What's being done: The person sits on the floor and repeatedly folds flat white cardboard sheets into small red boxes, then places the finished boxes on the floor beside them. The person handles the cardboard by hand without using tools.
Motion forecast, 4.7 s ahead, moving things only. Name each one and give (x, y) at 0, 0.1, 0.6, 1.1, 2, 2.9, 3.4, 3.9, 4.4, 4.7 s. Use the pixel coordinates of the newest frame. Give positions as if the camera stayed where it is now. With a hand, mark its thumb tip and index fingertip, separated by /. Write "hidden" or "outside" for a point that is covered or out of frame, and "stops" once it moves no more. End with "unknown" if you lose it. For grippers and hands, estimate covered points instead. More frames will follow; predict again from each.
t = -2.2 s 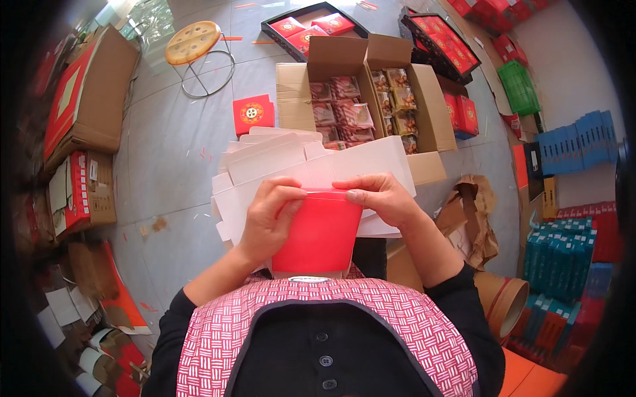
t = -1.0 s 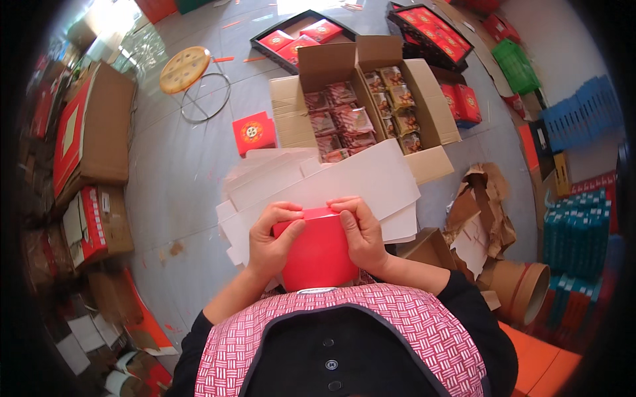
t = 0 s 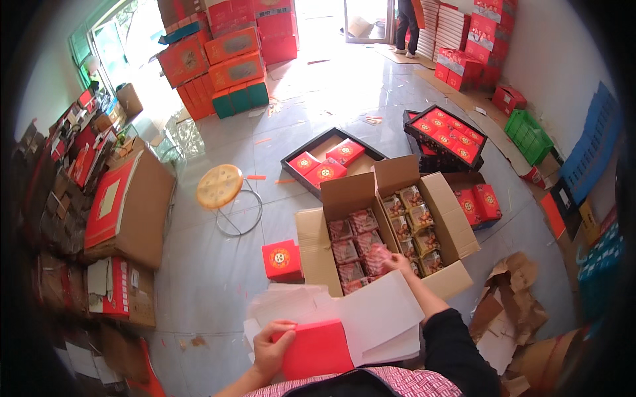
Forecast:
red cardboard gift box: (316, 349) (318, 352) (287, 311) (279, 303) (320, 377) (326, 377) stops
pink wrapped pastry packet: (379, 258) (399, 251) (341, 360) (291, 297) hidden hidden hidden hidden hidden hidden
left hand: (297, 330)/(297, 326) (294, 333)/(294, 329) (240, 309)/(247, 295) (241, 319)/(253, 307) (292, 364)/(300, 349) (312, 368)/(305, 351) (318, 374)/(309, 364) (318, 365)/(314, 353) (318, 371)/(309, 352) (319, 371)/(314, 361)
right hand: (390, 262)/(396, 250) (400, 258)/(403, 250) (357, 387)/(343, 348) (335, 373)/(349, 344) (357, 368)/(354, 347) (331, 365)/(323, 351) (337, 357)/(323, 346) (341, 349)/(333, 344) (356, 365)/(351, 359) (349, 370)/(347, 361)

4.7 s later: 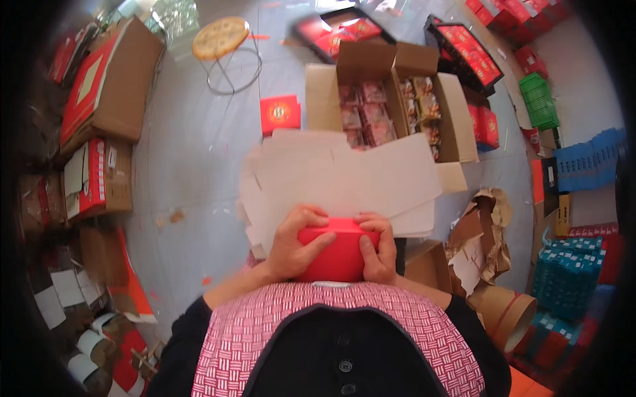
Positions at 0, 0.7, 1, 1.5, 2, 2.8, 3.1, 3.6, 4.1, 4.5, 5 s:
red cardboard gift box: (336, 251) (335, 180) (221, 133) (237, 154) (264, 139) (263, 130) stops
stack of flat white cardboard sheets: (333, 187) (333, 187) (333, 187) (330, 180) (332, 171) (315, 209) (317, 218) (339, 206) (342, 201) (335, 186) (352, 201)
left hand: (328, 239)/(324, 225) (275, 171)/(288, 149) (209, 147)/(213, 137) (231, 157)/(221, 162) (256, 138)/(246, 144) (236, 215)/(241, 201) (259, 250)/(254, 236) (251, 221)/(244, 221) (253, 178)/(239, 166) (228, 193)/(226, 181) (302, 202)/(301, 167)
right hand: (362, 238)/(361, 226) (341, 194)/(342, 164) (361, 171)/(371, 147) (394, 191)/(393, 172) (385, 188)/(383, 168) (340, 226)/(337, 205) (291, 254)/(291, 225) (416, 159)/(417, 154) (380, 201)/(391, 168) (378, 192)/(379, 183) (360, 218)/(355, 212)

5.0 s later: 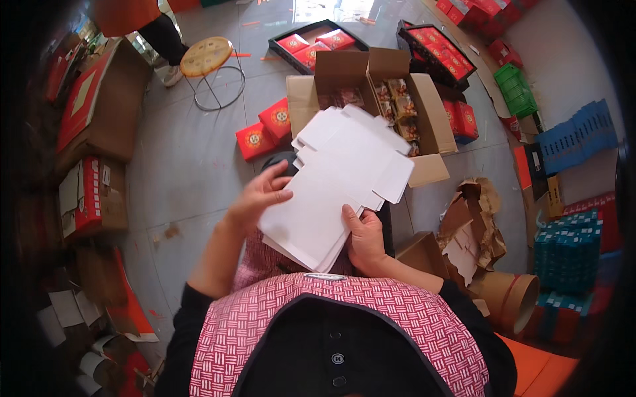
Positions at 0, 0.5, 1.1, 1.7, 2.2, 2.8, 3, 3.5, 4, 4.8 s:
stack of flat white cardboard sheets: (336, 187) (316, 204) (330, 204) (333, 191) stops
red and white folding cardboard box: hidden hidden (323, 205) (329, 204) (338, 199) (317, 214) (326, 149) (328, 225) (330, 227) (323, 230)
left hand: (290, 193)/(287, 165) (267, 180)/(300, 153) (267, 230)/(244, 206) (284, 238)/(264, 210) (276, 244)/(271, 227) (282, 203)/(287, 181) (258, 142)/(262, 123) (318, 216)/(313, 196) (314, 230)/(303, 192) (312, 233)/(301, 204)
right hand: (346, 206)/(341, 202) (349, 215)/(344, 189) (289, 220)/(282, 196) (292, 218)/(283, 197) (256, 206)/(265, 201) (296, 187)/(298, 195) (381, 301)/(351, 309) (354, 165)/(334, 179) (323, 197)/(318, 200) (331, 201)/(315, 196)

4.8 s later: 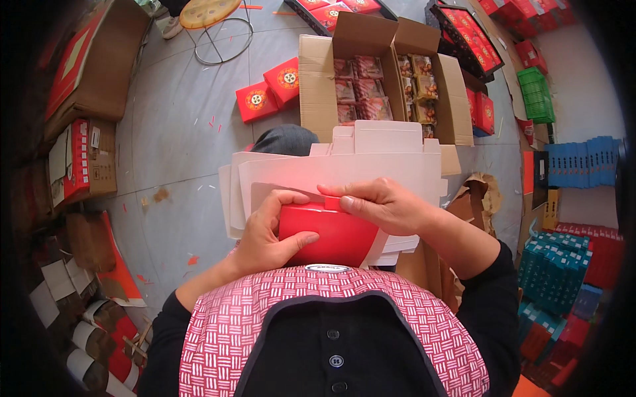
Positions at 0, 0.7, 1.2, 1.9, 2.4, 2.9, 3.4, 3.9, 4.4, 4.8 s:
left hand: (315, 236)/(306, 200) (309, 217)/(316, 209) (310, 217)/(317, 208) (304, 208)/(317, 206) (298, 206)/(312, 207) (295, 208)/(311, 201) (296, 214)/(310, 201) (299, 212)/(305, 205) (309, 237)/(301, 212) (303, 219)/(302, 201)
right hand: (342, 202)/(322, 191) (338, 205)/(319, 190) (337, 203)/(317, 188) (336, 205)/(317, 192) (338, 207)/(321, 196) (338, 214)/(316, 200) (342, 212)/(317, 201) (344, 207)/(316, 196) (345, 213)/(313, 204) (343, 216)/(312, 209)

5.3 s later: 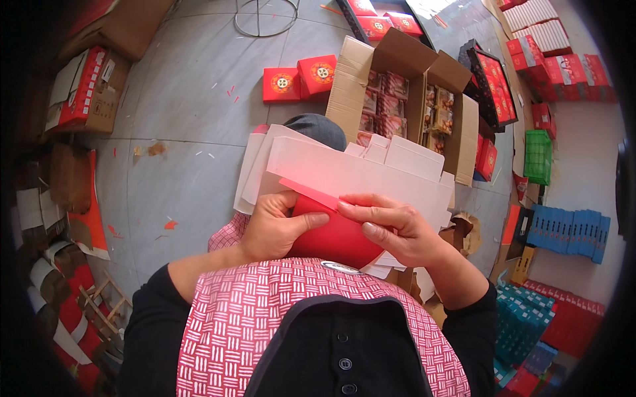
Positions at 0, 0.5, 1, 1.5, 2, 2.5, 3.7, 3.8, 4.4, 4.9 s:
red and white folding cardboard box: (336, 230) (351, 188) (332, 186) (332, 196) (340, 202) (341, 204) (329, 196) (335, 197) (333, 202) (330, 198)
left hand: (326, 215)/(331, 200) (308, 148)/(285, 107) (313, 167)/(303, 119) (298, 150)/(310, 141) (306, 164)/(319, 156) (311, 167)/(313, 146) (314, 159)/(304, 153) (327, 161)/(323, 152) (353, 168)/(355, 162) (345, 145)/(351, 124)
right hand: (363, 230)/(342, 209) (393, 201)/(391, 162) (376, 195)/(380, 168) (382, 181)/(379, 159) (377, 165)/(377, 170) (354, 169)/(339, 148) (372, 152)/(360, 146) (377, 159)/(364, 151) (379, 159)/(363, 152) (368, 178)/(366, 159)

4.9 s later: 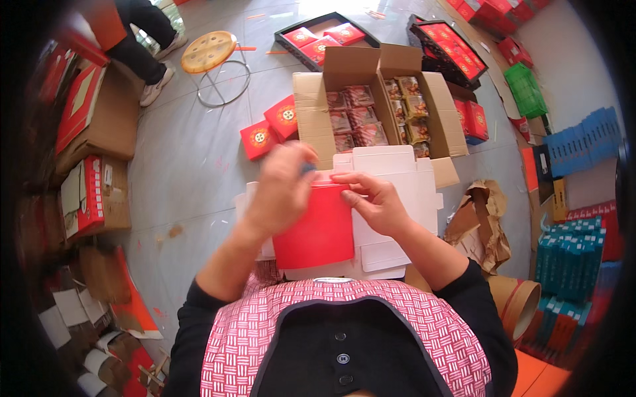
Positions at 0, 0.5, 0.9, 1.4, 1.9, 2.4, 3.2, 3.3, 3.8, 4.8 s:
red and white folding cardboard box: (316, 224) (315, 229) (316, 220) (303, 211) (296, 203) (281, 164) (348, 206) (351, 229) (357, 239) (359, 241)
pink wrapped pastry packet: (370, 136) (370, 136) (370, 136) (368, 138) (397, 121) (335, 199) hidden hidden hidden hidden
left hand: (307, 176)/(304, 157) (300, 212)/(290, 197) (295, 202)/(283, 189) (278, 199)/(264, 187) (260, 189)/(258, 178) (231, 156)/(249, 144) (290, 217)/(289, 185) (308, 222)/(305, 189) (324, 214)/(336, 205) (336, 220)/(337, 206)
right hand: (343, 195)/(334, 180) (349, 196)/(344, 187) (391, 152)/(382, 139) (368, 144)/(362, 122) (399, 129)/(401, 124) (355, 210)/(332, 192) (377, 223)/(409, 177) (378, 240)/(405, 196) (393, 226)/(394, 202) (366, 213)/(355, 201)

